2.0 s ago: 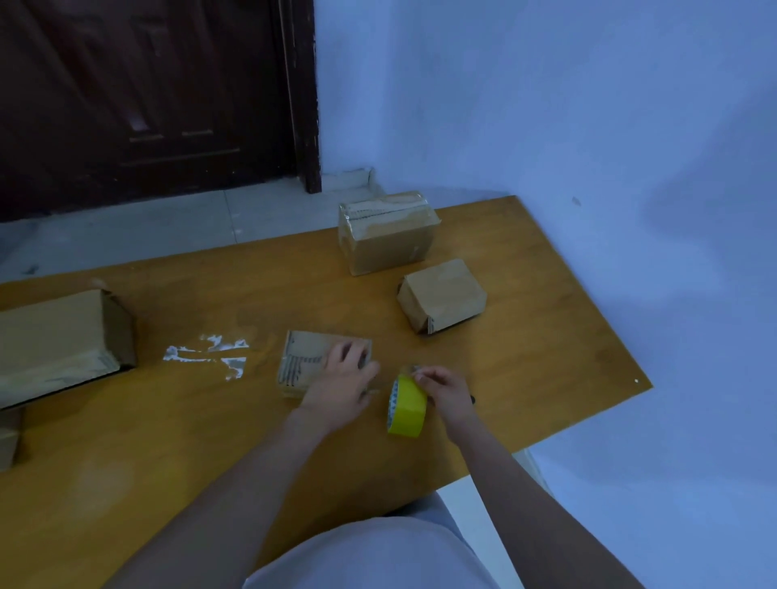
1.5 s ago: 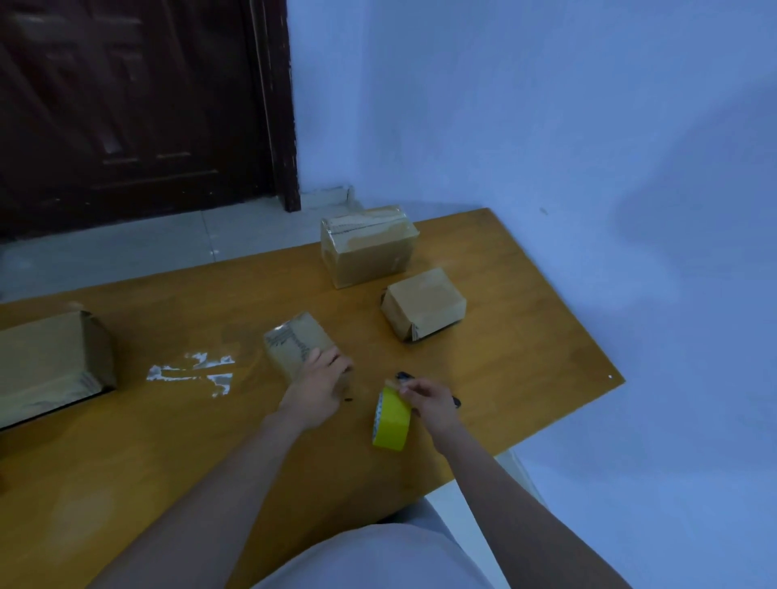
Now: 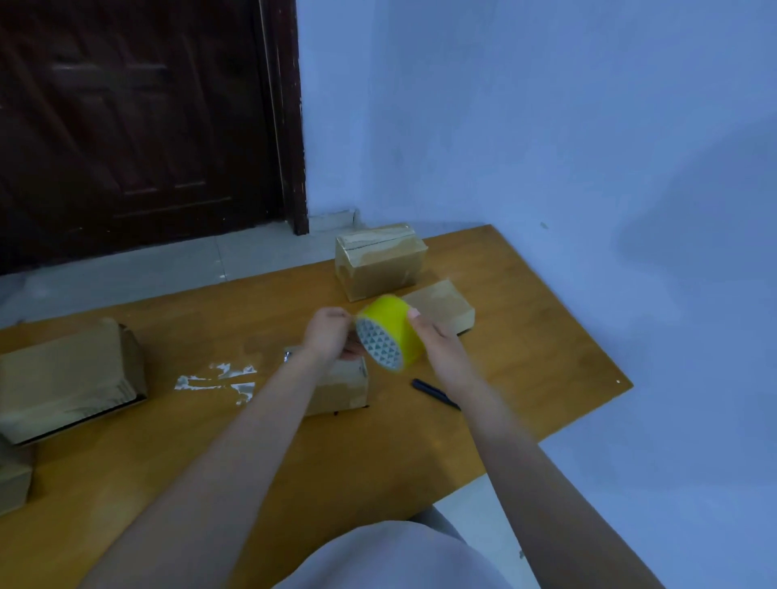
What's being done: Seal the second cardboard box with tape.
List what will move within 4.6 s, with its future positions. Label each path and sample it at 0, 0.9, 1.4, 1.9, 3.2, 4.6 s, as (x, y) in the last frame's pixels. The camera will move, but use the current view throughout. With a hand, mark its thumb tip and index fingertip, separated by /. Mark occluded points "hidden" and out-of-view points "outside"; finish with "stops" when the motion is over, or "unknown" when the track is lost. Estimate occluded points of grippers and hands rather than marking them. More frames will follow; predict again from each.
yellow roll of packing tape: (388, 332) (374, 399) (376, 403) (377, 409) (378, 442) (380, 437)
left hand: (354, 320)/(359, 331) (355, 324)/(349, 333) (353, 322)/(350, 334) (348, 338)/(346, 348) (381, 396)/(350, 347) (385, 402)/(351, 346)
right hand: (408, 310)/(392, 311) (370, 380)/(380, 404) (374, 387)/(387, 410) (369, 383)/(376, 416) (376, 405)/(372, 415) (445, 404)/(443, 403)

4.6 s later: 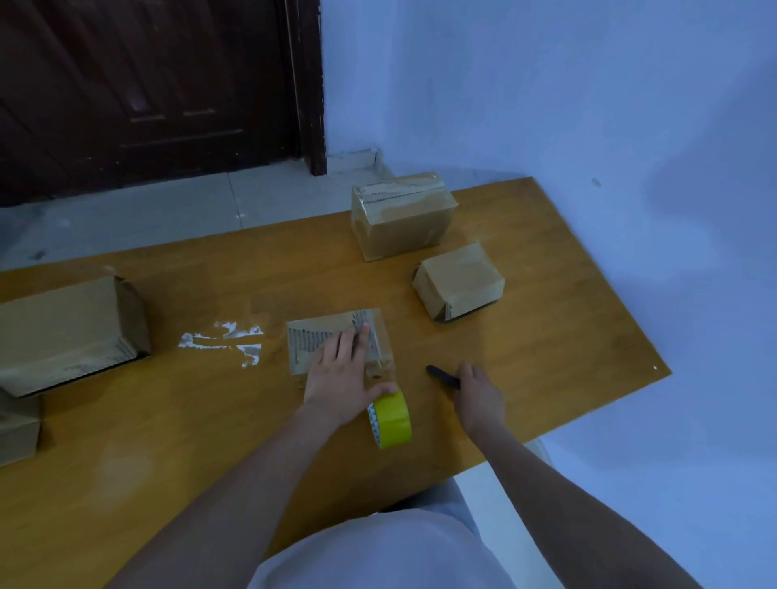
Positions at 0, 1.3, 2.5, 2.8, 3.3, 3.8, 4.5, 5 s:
small printed cardboard box: (334, 344) (331, 346) (321, 349) (320, 349) (320, 357) (333, 348) (335, 348) (329, 359)
yellow roll of packing tape: (390, 418) (402, 406) (399, 405) (398, 407) (393, 414) (394, 418) (403, 432) (415, 370)
left hand: (398, 382)/(363, 316) (380, 339)/(355, 310) (369, 373)/(368, 370) (356, 397)/(354, 394) (349, 328)/(349, 303) (292, 290)/(289, 314) (293, 368)/(290, 318) (405, 331)/(387, 335)
right hand: (462, 382)/(461, 381) (415, 380)/(410, 376) (411, 376)/(407, 379) (411, 379)/(409, 388) (399, 381)/(398, 392) (379, 381)/(385, 383) (386, 398)/(389, 401) (399, 322)/(396, 329)

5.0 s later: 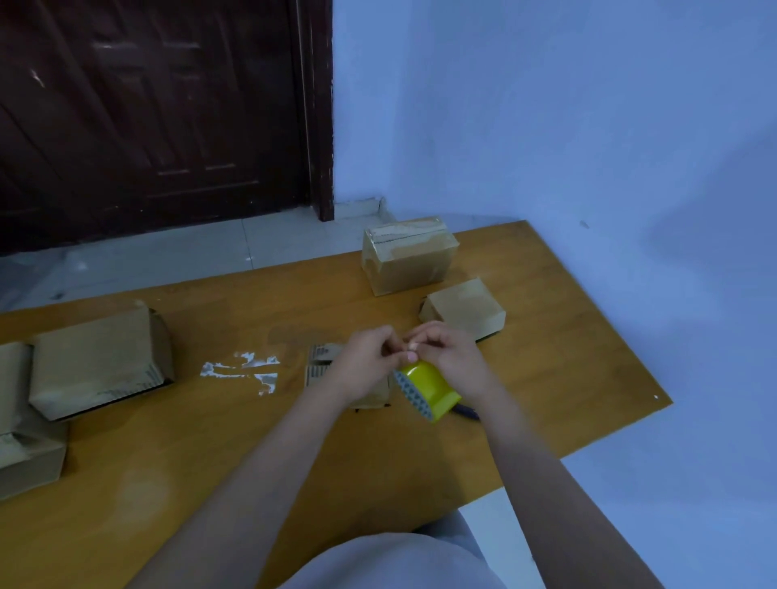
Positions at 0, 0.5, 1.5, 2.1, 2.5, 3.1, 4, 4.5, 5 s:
small printed cardboard box: (347, 376) (347, 376) (347, 371) (346, 370) (346, 369) (343, 363) (346, 368) (346, 367) (342, 354)
yellow roll of packing tape: (426, 389) (379, 330) (418, 366) (420, 358) (418, 359) (403, 354) (405, 358) (403, 380) (382, 414)
left hand: (416, 354)/(400, 357) (344, 315)/(348, 329) (312, 348)/(315, 354) (303, 349)/(309, 354) (308, 351)/(305, 356) (304, 351)/(291, 365) (295, 371)/(298, 380) (302, 359)/(299, 368) (358, 389)/(353, 380)
right hand: (411, 346)/(408, 352) (386, 311)/(377, 318) (388, 356)/(397, 341) (405, 337)/(427, 351) (396, 344)/(410, 340) (380, 344)/(395, 341) (378, 345)/(387, 337) (381, 358)/(399, 369) (376, 407)/(372, 400)

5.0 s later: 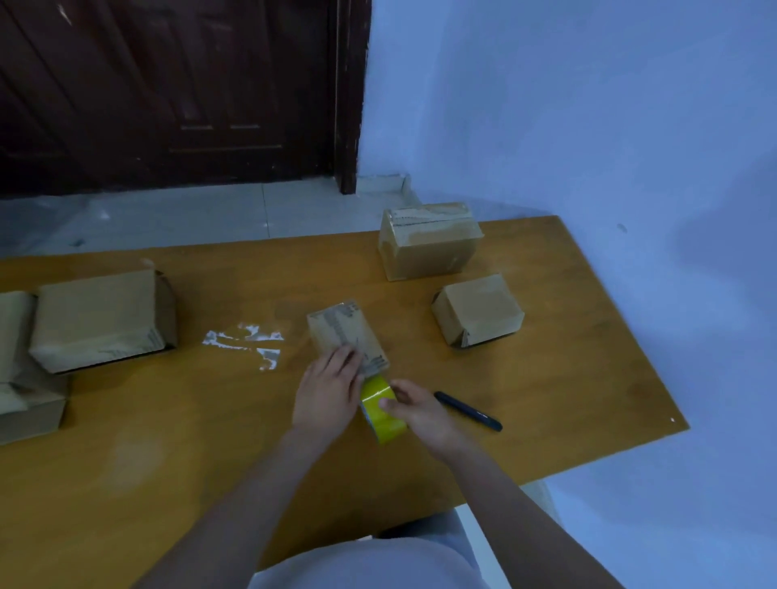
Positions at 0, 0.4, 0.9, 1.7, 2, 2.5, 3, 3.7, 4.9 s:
small printed cardboard box: (347, 340) (349, 341) (348, 341) (349, 341) (349, 341) (349, 341) (329, 368) (336, 371) (336, 371)
yellow roll of packing tape: (382, 408) (383, 433) (388, 431) (388, 431) (388, 432) (389, 435) (430, 378) (398, 330) (373, 425)
black utility knife: (467, 410) (467, 410) (460, 402) (442, 379) stops
left hand: (360, 378)/(356, 368) (380, 399)/(359, 344) (379, 398)/(359, 342) (380, 398)/(357, 342) (381, 397)/(356, 343) (365, 384)/(355, 358) (400, 336)/(367, 342) (360, 298)/(362, 310) (376, 325)/(369, 333)
right hand: (377, 400)/(373, 391) (378, 401)/(388, 404) (461, 407)/(469, 400) (446, 382)/(455, 381) (379, 386)/(380, 390) (386, 404)/(380, 405) (423, 341)/(417, 343) (409, 314)/(399, 316) (373, 396)/(365, 410)

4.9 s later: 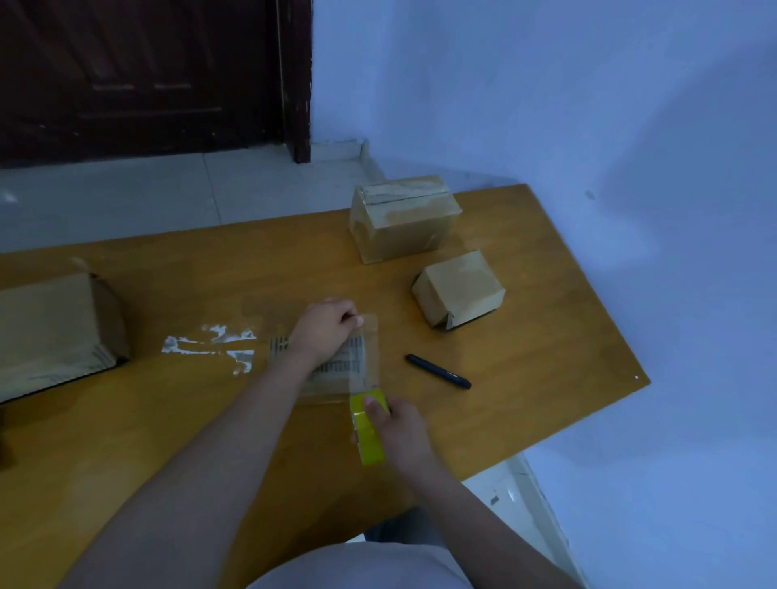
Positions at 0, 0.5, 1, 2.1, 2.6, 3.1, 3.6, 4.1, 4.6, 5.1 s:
small printed cardboard box: (323, 369) (330, 368) (321, 360) (325, 362) (321, 359) (324, 357) (325, 359) (329, 353) (329, 352) (332, 368)
yellow roll of packing tape: (369, 426) (371, 427) (389, 398) (390, 414) (390, 414) (390, 414) (384, 419) (407, 417) (424, 412) (424, 395)
black utility knife: (438, 370) (438, 370) (438, 370) (438, 373) (416, 376) (455, 379) stops
left hand: (359, 316)/(352, 326) (355, 336)/(343, 348) (350, 333)/(347, 332) (385, 386)/(363, 333) (383, 386)/(358, 355) (384, 386)/(357, 359) (379, 362)/(360, 351) (366, 361)/(356, 348) (365, 324)/(336, 309) (350, 316)/(340, 320)
right hand: (365, 395)/(359, 411) (367, 393)/(361, 404) (379, 367)/(389, 391) (447, 381)/(449, 379) (425, 379)/(417, 365) (401, 368)/(400, 366) (375, 387)/(367, 388) (408, 396)/(400, 389) (416, 392)/(410, 389) (413, 374)/(408, 371)

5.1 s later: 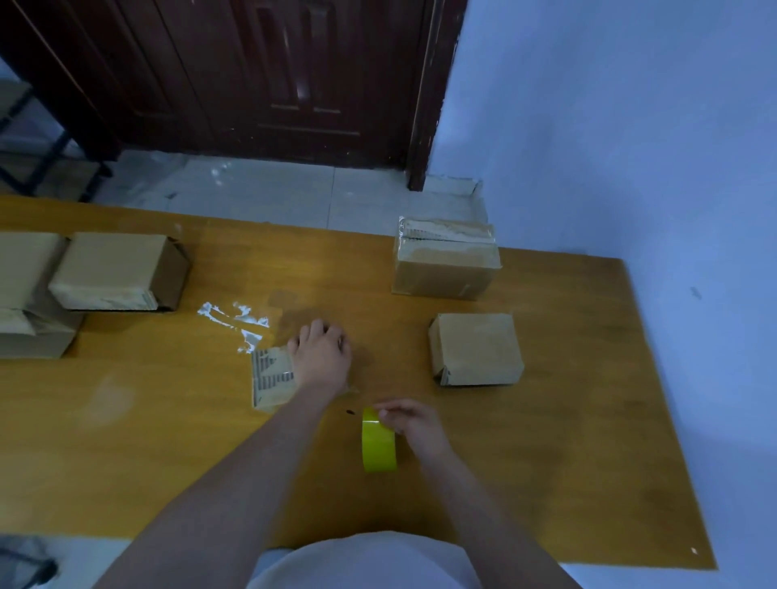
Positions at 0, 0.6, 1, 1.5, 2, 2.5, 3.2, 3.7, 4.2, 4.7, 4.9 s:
small printed cardboard box: (296, 375) (294, 372) (297, 370) (299, 341) (334, 341) (316, 364) stops
yellow roll of packing tape: (379, 440) (385, 435) (389, 427) (386, 430) (392, 433) (398, 403) (419, 356) (405, 350) (368, 426) (360, 418) (362, 419)
left hand: (342, 335)/(336, 336) (354, 335)/(354, 338) (341, 417)/(338, 390) (311, 396)/(339, 386) (344, 374)/(318, 321) (380, 362)/(367, 352) (407, 307)/(394, 323) (370, 303)/(372, 307) (353, 311)/(347, 322) (354, 308)/(347, 313) (354, 309)/(348, 316)
right hand: (376, 414)/(373, 409) (385, 411)/(381, 404) (389, 402)/(383, 396) (387, 406)/(381, 401) (391, 408)/(386, 402) (396, 371)/(390, 366) (414, 306)/(404, 293) (404, 336)/(408, 361) (355, 409)/(351, 418) (348, 401)/(342, 413) (350, 404)/(345, 416)

